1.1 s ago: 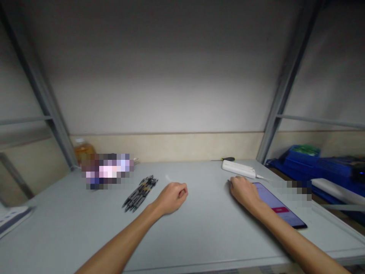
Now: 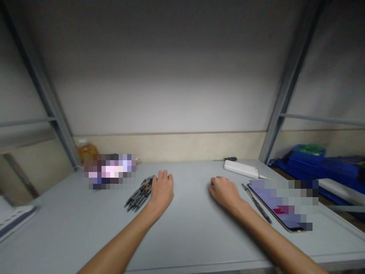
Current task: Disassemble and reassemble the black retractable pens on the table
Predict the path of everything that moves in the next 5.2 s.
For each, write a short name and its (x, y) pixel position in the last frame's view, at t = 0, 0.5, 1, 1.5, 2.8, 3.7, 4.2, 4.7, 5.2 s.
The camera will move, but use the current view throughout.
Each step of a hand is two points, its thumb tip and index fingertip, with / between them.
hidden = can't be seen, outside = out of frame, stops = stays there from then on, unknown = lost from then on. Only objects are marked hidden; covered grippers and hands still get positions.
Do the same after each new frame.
black retractable pen: hidden hidden hidden hidden (194, 189) (195, 186) (193, 189) (191, 182) (190, 179)
left hand: (167, 185)/(170, 179) (163, 185)/(166, 181) (163, 184)/(168, 180) (161, 184)/(167, 181) (188, 188)/(189, 188) (193, 189)/(192, 188) (191, 185)/(189, 198) (186, 180)/(185, 185) (182, 175)/(181, 181)
right hand: (213, 186)/(214, 186) (196, 190)/(197, 193) (197, 193)/(195, 196) (196, 193)/(194, 196) (192, 191)/(197, 200) (197, 182)/(201, 187) (196, 183)/(199, 188) (195, 185)/(201, 184) (200, 181)/(200, 185)

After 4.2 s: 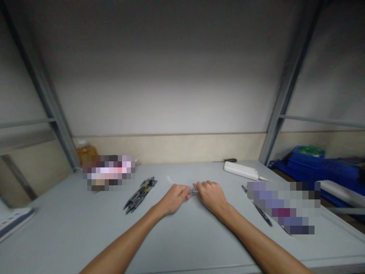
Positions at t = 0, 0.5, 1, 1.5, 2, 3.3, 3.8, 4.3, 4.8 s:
black retractable pen: (193, 191) (191, 183) (190, 181) (191, 178) (191, 177) (189, 172) (189, 172) (190, 175) (191, 176)
left hand: (191, 187)/(188, 200) (186, 181)/(185, 187) (181, 177)/(181, 182) (179, 174)/(179, 177) (176, 171)/(177, 184) (170, 169)/(170, 180) (170, 169)/(170, 180) (176, 171)/(175, 181) (178, 173)/(176, 182)
right hand: (196, 185)/(199, 190) (195, 186)/(200, 185) (200, 182)/(200, 186) (203, 178)/(203, 181) (205, 177)/(203, 174) (212, 171)/(212, 170) (212, 171)/(211, 170) (206, 175)/(205, 172) (206, 176)/(205, 173)

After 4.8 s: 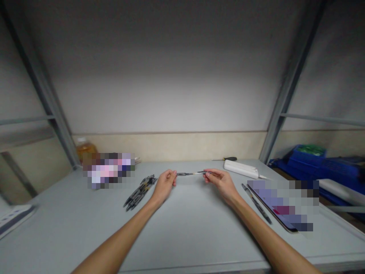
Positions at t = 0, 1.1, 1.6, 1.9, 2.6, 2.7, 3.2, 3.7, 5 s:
black retractable pen: (190, 174) (191, 174) (192, 176) (191, 176) (191, 178) (191, 176) (191, 179) (192, 180) (217, 176)
left hand: (178, 170)/(176, 180) (180, 174)/(177, 176) (181, 175)/(178, 176) (180, 175)/(177, 177) (180, 175)/(177, 177) (180, 175)/(177, 177) (182, 177)/(179, 178) (185, 178)/(183, 189) (183, 185)/(185, 184)
right hand: (206, 174)/(204, 171) (204, 174)/(203, 172) (206, 170)/(205, 187) (202, 177)/(201, 178) (203, 175)/(203, 186) (201, 179)/(200, 172) (203, 178)/(203, 185) (202, 177)/(200, 180) (217, 153)/(221, 162)

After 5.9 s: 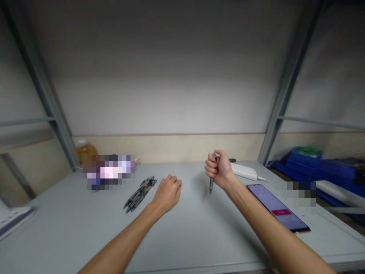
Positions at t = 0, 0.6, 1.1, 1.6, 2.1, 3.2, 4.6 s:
black retractable pen: (213, 174) (214, 174) (213, 184) hidden hidden hidden (252, 203)
left hand: (180, 187)/(181, 188) (179, 188)/(180, 190) (176, 187)/(177, 187) (159, 183)/(162, 177) (158, 183)/(162, 182) (158, 182)/(163, 183) (193, 192)/(197, 182)
right hand: (213, 151)/(217, 160) (213, 152)/(217, 160) (202, 166)/(202, 167) (222, 184)/(220, 184) (235, 182)/(229, 182) (246, 185)/(240, 184) (189, 187)/(187, 190)

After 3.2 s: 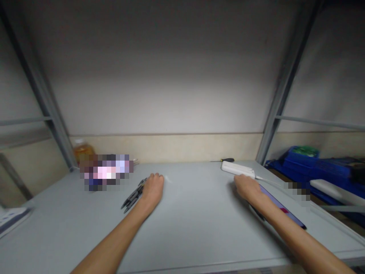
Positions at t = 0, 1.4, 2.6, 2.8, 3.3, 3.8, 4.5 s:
black retractable pen: hidden (185, 189) (186, 192) (187, 191) (191, 187) (189, 184) (191, 181)
left hand: (155, 182)/(160, 183) (190, 192)/(194, 182) (178, 193)/(180, 194) (185, 193)/(183, 194) (187, 188)/(188, 190) (186, 185)/(187, 183) (181, 178)/(181, 179)
right hand: (243, 185)/(237, 184) (186, 187)/(184, 190) (191, 186)/(193, 194) (191, 185)/(194, 191) (196, 181)/(200, 188) (196, 181)/(200, 186) (198, 183)/(198, 185)

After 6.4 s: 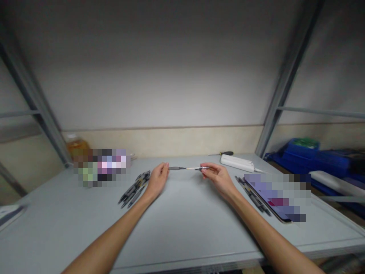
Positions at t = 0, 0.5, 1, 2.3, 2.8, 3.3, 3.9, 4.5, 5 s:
left hand: (170, 163)/(167, 173) (166, 162)/(165, 172) (167, 163)/(165, 173) (171, 165)/(171, 175) (175, 168)/(174, 174) stops
right hand: (202, 170)/(201, 166) (210, 163)/(209, 163) (208, 164)/(207, 163) (200, 172)/(197, 168) (199, 171)/(198, 173) (198, 173)/(197, 169) (199, 170)/(199, 177) (199, 171)/(199, 183) (198, 174)/(197, 180)

